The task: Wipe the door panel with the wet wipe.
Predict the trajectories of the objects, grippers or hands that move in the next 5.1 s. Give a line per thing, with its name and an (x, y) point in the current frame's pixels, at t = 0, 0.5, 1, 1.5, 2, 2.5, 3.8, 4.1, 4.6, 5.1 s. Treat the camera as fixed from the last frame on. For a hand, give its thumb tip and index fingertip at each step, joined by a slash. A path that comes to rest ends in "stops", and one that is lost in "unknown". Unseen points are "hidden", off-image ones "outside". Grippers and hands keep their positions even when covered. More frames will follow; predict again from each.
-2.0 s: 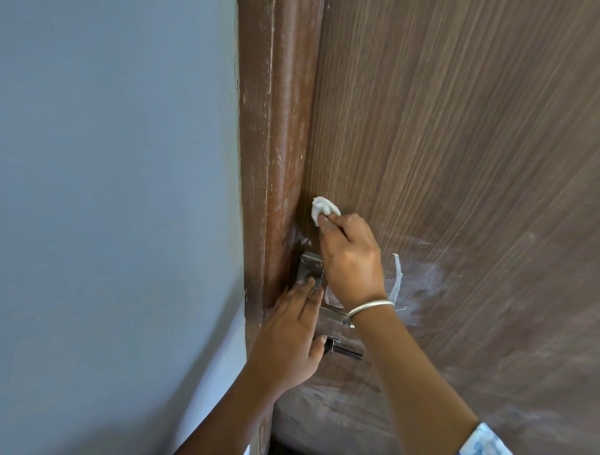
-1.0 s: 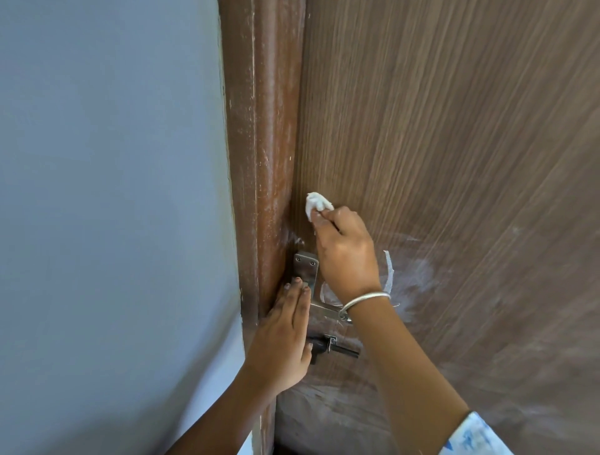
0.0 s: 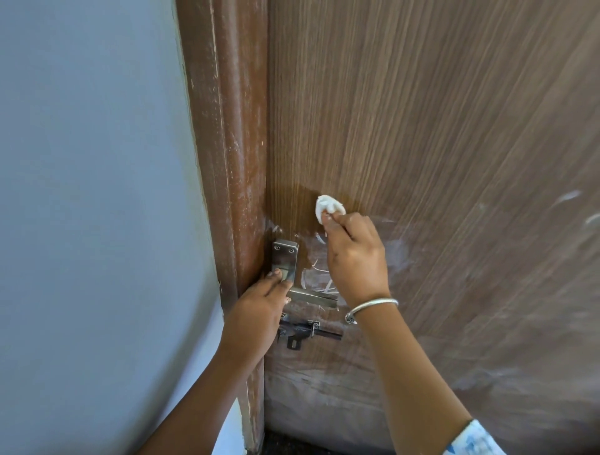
white wet wipe: (329, 207) (356, 212) (389, 224) (413, 227) (419, 220) (426, 241) (340, 237) (341, 242) (289, 223) (271, 227)
right hand: (335, 230)/(330, 217) (362, 232)/(355, 219) (393, 239)/(390, 229) (412, 242)/(411, 231) (417, 235)/(416, 221) (434, 259)/(428, 243) (344, 251)/(340, 249) (346, 256)/(341, 252) (297, 242)/(293, 241) (285, 245)/(278, 255)

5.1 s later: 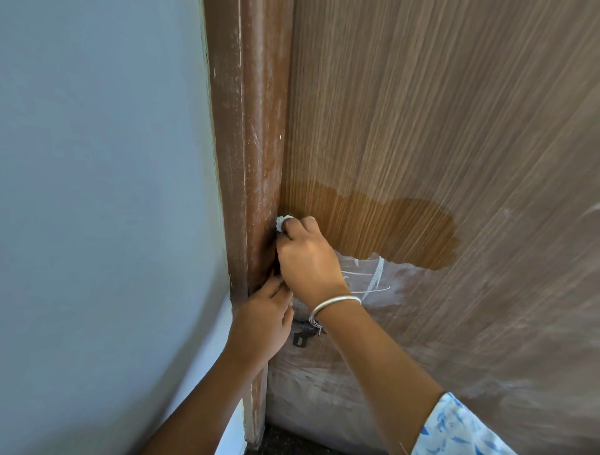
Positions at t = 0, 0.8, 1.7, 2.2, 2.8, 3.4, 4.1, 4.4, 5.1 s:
white wet wipe: (283, 223) (395, 255) (359, 261) (330, 259) (384, 274) (316, 262) (378, 286) (403, 286) (400, 298)
right hand: (298, 242)/(289, 252) (395, 267)/(392, 260) (361, 273)/(357, 265) (337, 278)/(332, 275) (380, 287)/(380, 278) (321, 286)/(311, 268) (377, 308)/(375, 282) (375, 324)/(397, 289) (363, 332)/(395, 302)

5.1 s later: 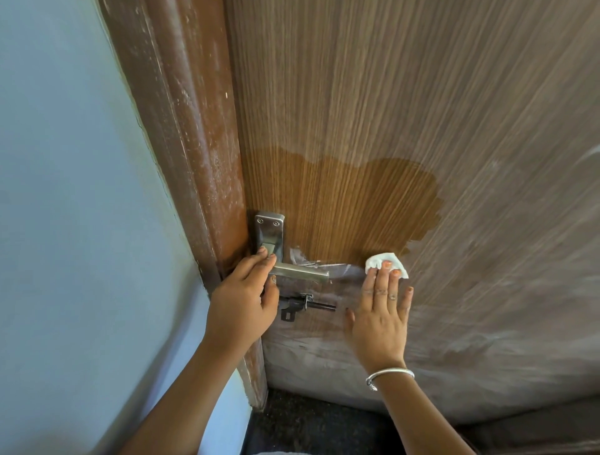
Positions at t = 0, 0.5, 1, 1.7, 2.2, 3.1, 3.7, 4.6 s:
white wet wipe: (385, 265) (330, 263) (300, 252) (317, 274) (315, 276) (296, 282) (415, 225) (264, 178)
left hand: (271, 282)/(270, 259) (269, 282)/(270, 259) (270, 281)/(270, 259) (268, 281)/(271, 260) (262, 284)/(270, 259) (253, 291)/(272, 258) (259, 292)/(270, 262) (256, 297)/(263, 278)
right hand: (349, 303)/(380, 270) (323, 314)/(324, 270) (300, 296)/(288, 257) (326, 323)/(317, 283) (317, 323)/(312, 287) (320, 324)/(306, 287) (371, 264)/(403, 227) (241, 237)/(260, 193)

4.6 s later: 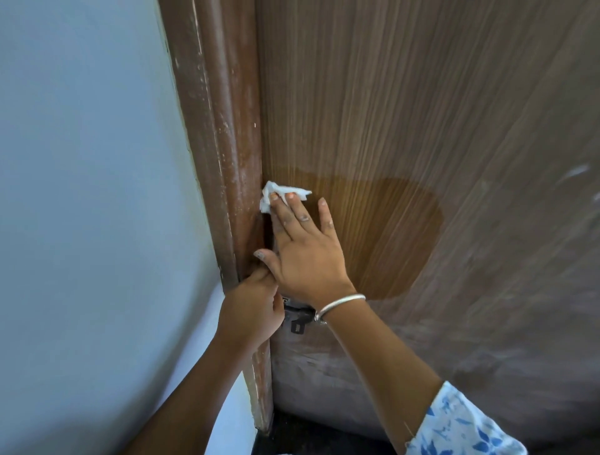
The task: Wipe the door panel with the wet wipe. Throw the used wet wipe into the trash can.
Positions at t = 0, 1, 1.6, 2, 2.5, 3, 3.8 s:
white wet wipe: (281, 196) (332, 308) (356, 352) (358, 362) (374, 372) (520, 432) outside
left hand: (269, 305)/(277, 287) (347, 298)/(338, 255) (356, 335)/(351, 322) (352, 339)/(358, 330) (370, 360)/(369, 341) (521, 448)/(518, 428) outside
right hand: (259, 248)/(277, 209) (343, 296)/(331, 280) (361, 336)/(359, 326) (361, 334)/(361, 334) (383, 371)/(386, 350) (529, 448)/(537, 436) outside

